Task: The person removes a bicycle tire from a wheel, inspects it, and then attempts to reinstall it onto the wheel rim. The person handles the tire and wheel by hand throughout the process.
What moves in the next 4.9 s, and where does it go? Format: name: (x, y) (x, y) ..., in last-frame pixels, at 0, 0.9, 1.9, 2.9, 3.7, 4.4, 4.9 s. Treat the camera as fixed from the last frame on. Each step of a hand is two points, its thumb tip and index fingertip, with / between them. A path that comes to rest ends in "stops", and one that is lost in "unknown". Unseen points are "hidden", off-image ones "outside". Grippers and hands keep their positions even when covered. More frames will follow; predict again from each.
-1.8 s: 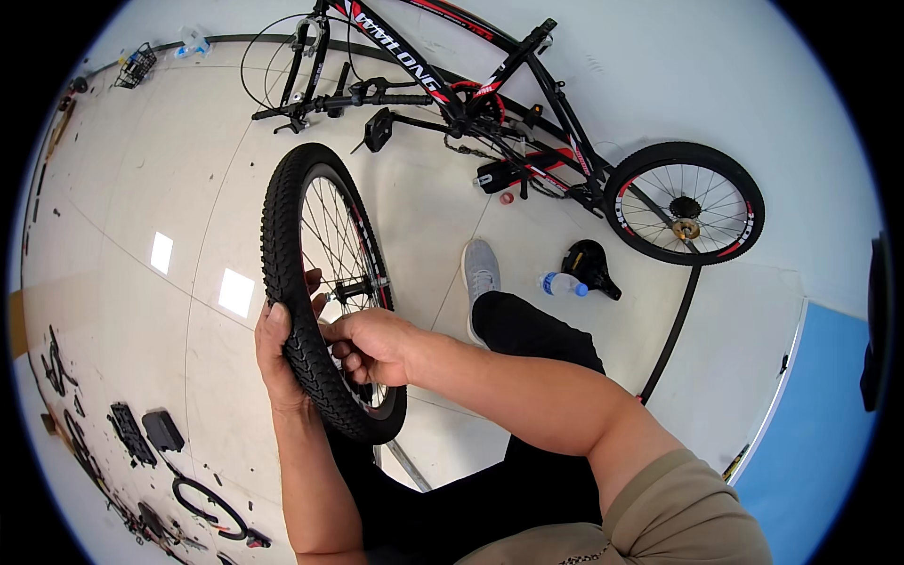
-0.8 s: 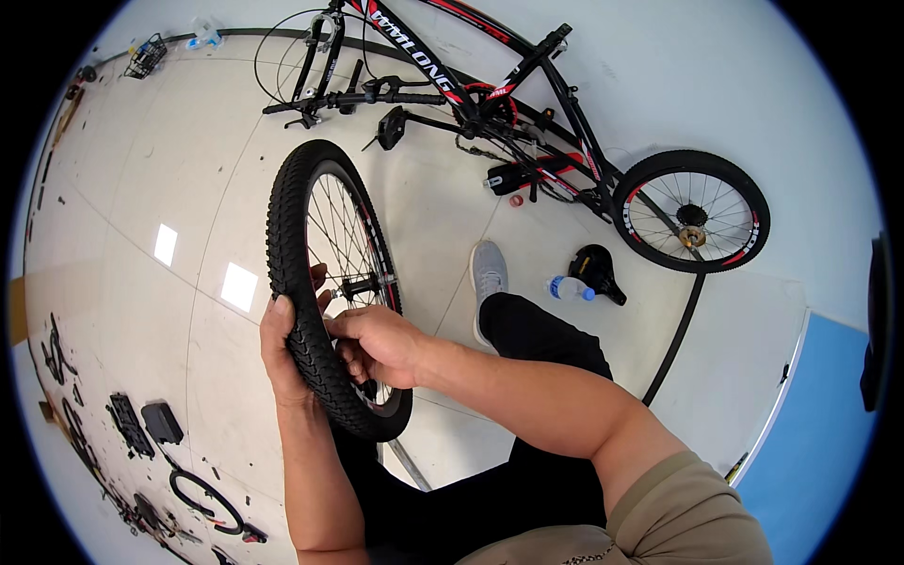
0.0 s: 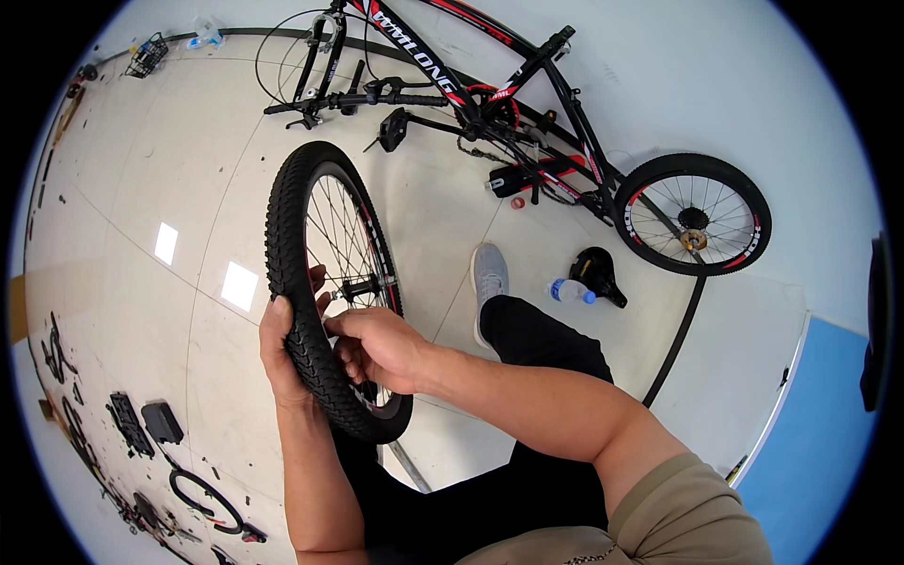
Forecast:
bicycle wheel with black knobby tire: (340, 290) (340, 290) (334, 293) (326, 301) (316, 307) stops
left hand: (276, 301)/(305, 269) (276, 299)/(306, 269) (281, 299)/(308, 269) (284, 286)/(312, 260) (285, 278)/(324, 265) stops
right hand: (328, 319)/(329, 340) (327, 321)/(333, 342) (335, 326)/(337, 338) (411, 260)/(412, 267) (395, 269)/(395, 266) stops

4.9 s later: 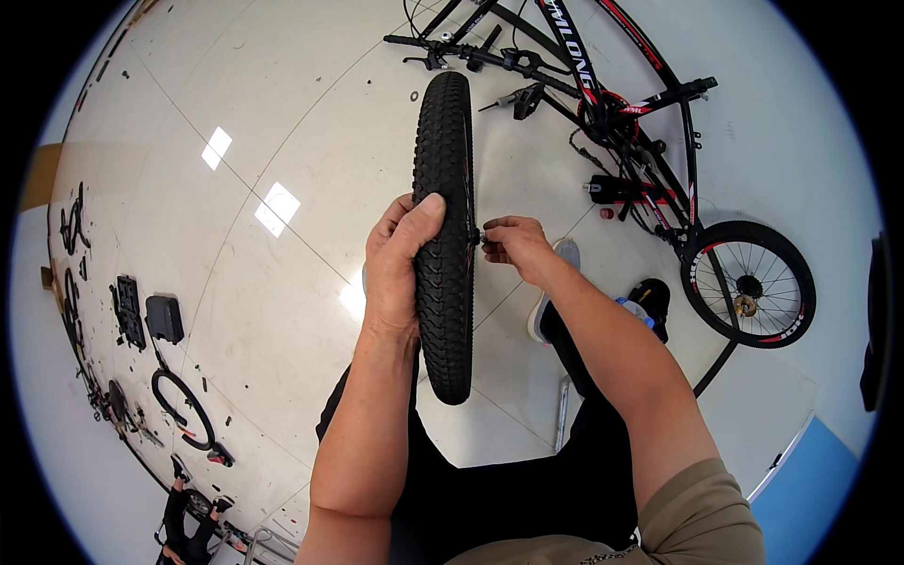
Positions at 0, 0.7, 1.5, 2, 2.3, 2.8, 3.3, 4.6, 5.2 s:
bicycle wheel with black knobby tire: (445, 239) (437, 236) (435, 226) (431, 227) (433, 227) (438, 223) (446, 222) (446, 216) (488, 186)
left hand: (432, 193)/(460, 200) (387, 199)/(415, 188) (348, 189)/(397, 173) (344, 191)/(392, 180) (341, 194)/(389, 179) (343, 195)/(387, 178) (341, 193)/(385, 175) (357, 199)/(401, 188) (580, 284)/(533, 238)
right hand: (489, 232)/(483, 229) (454, 304)/(444, 295) (408, 309)/(408, 285) (398, 311)/(402, 295) (388, 322)/(397, 296) (387, 338)/(412, 288) (380, 362)/(412, 284) (405, 306)/(427, 245) (561, 157)/(518, 155)

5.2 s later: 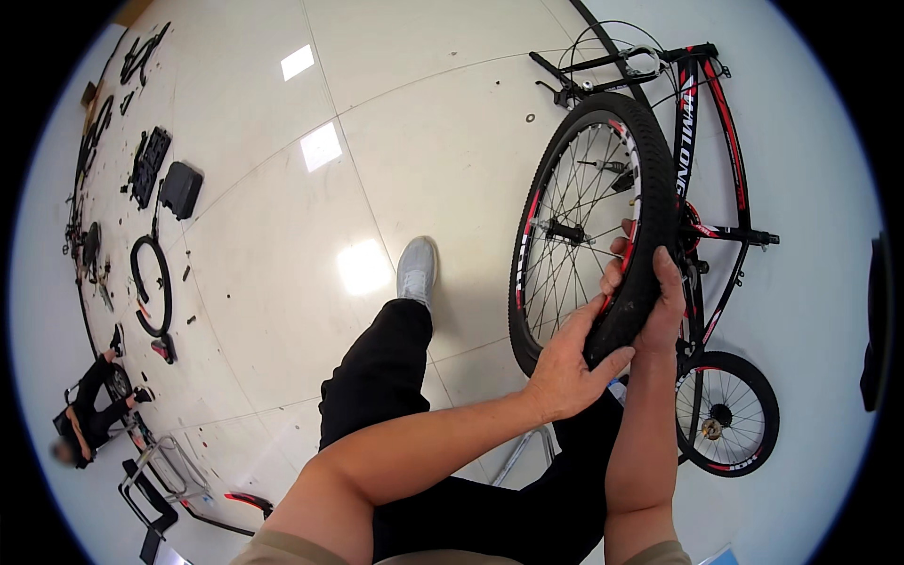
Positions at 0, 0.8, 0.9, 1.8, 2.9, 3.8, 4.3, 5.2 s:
bicycle wheel with black knobby tire: (592, 236) (605, 253) (602, 264) (576, 249) (541, 267) (534, 263) (533, 254) (547, 285)
left hand: (624, 350)/(599, 295) (637, 401)/(624, 301) (638, 409)/(624, 306) (646, 302)/(601, 226) (428, 145)/(430, 152) (568, 199)/(538, 168) (569, 188)/(531, 172) (528, 180)/(521, 158)
right hand: (665, 247)/(628, 225) (711, 276)/(645, 213) (701, 272)/(634, 223) (672, 247)/(624, 231) (601, 294)/(562, 267) (608, 268)/(574, 261) (537, 358)/(549, 296) (526, 297)/(506, 277)

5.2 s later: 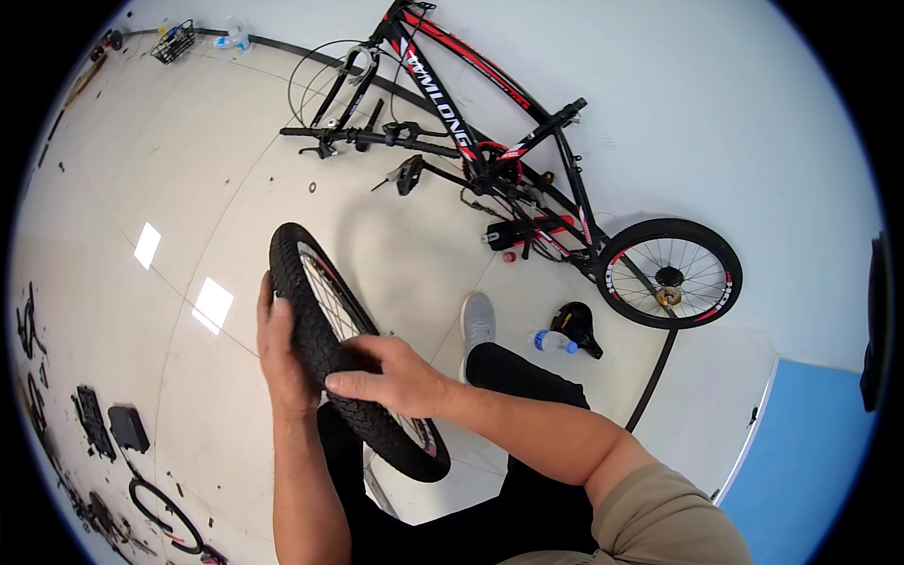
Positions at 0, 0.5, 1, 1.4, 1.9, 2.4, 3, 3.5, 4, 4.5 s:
bicycle wheel with black knobby tire: (356, 352) (353, 348) (335, 346) (334, 344) (332, 315) (339, 353) (348, 343) (338, 336) (329, 348) (356, 348)
left hand: (272, 298)/(278, 267) (328, 306)/(292, 273) (281, 295)/(272, 267) (271, 293)/(268, 273) (219, 310)/(236, 298) (209, 314)/(229, 301) (325, 280)/(310, 253) (320, 271)/(294, 257) (234, 289)/(243, 284) (308, 280)/(306, 265)
right hand: (332, 384)/(329, 367) (352, 337)/(345, 330) (353, 396)/(355, 341) (384, 466)/(370, 402) (374, 391)/(365, 345) (369, 348)/(366, 323) (375, 293)/(354, 298) (386, 441)/(380, 382) (377, 366)/(370, 302) (367, 299)/(364, 289)

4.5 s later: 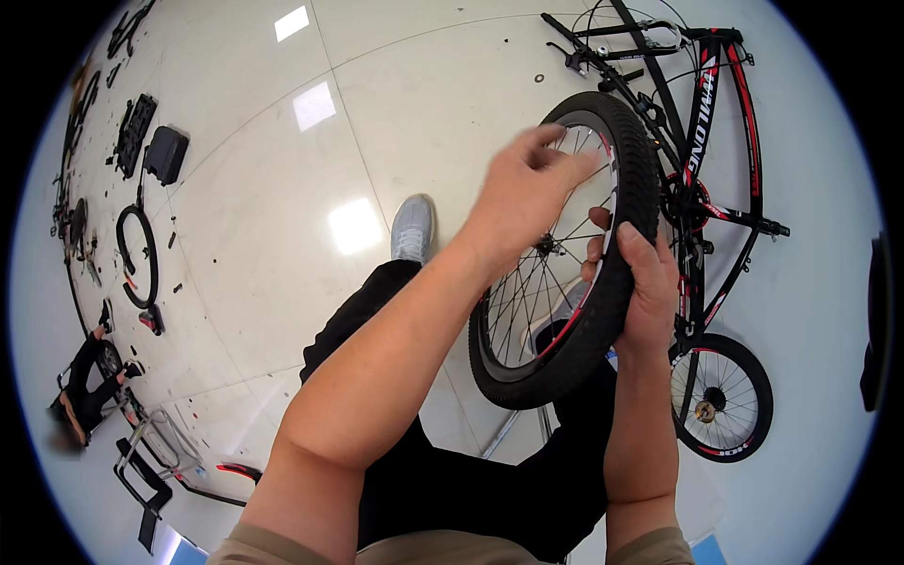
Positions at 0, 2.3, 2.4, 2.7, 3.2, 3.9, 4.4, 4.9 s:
bicycle wheel with black knobby tire: (564, 249) (537, 242) (538, 242) (539, 239) (534, 237) (538, 242) stops
left hand: (593, 156)/(557, 135) (535, 123)/(541, 135) (535, 122)/(542, 135) (515, 111)/(529, 127) (483, 102)/(516, 121) (491, 113)/(521, 129) (500, 109)/(526, 124) (503, 111)/(530, 130)
right hand: (629, 223)/(614, 210) (560, 235)/(540, 224) (558, 236)/(536, 227) (553, 222)/(519, 218) (532, 214)/(495, 213) (546, 219)/(506, 224) stops

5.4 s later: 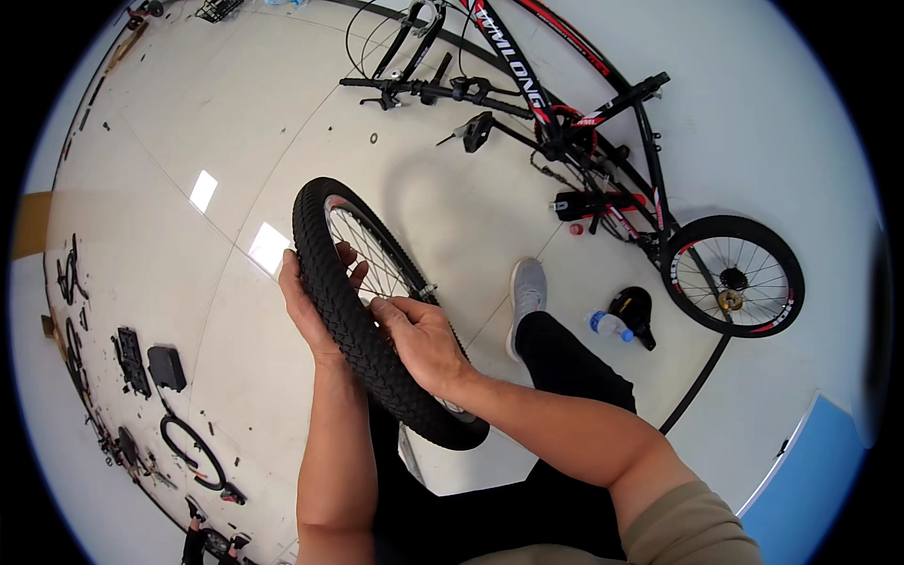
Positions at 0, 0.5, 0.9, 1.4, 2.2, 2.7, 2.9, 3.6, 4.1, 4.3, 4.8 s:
left hand: (287, 254)/(325, 241) (270, 266)/(306, 255) (274, 266)/(304, 255) (280, 273)/(304, 263) (274, 276)/(303, 261) (285, 271)/(306, 263) (285, 272)/(306, 266) (278, 272)/(309, 261) stops
right hand: (377, 301)/(363, 317) (360, 337)/(345, 326) (348, 363)/(340, 316) (348, 368)/(343, 318) (346, 374)/(342, 316) stops

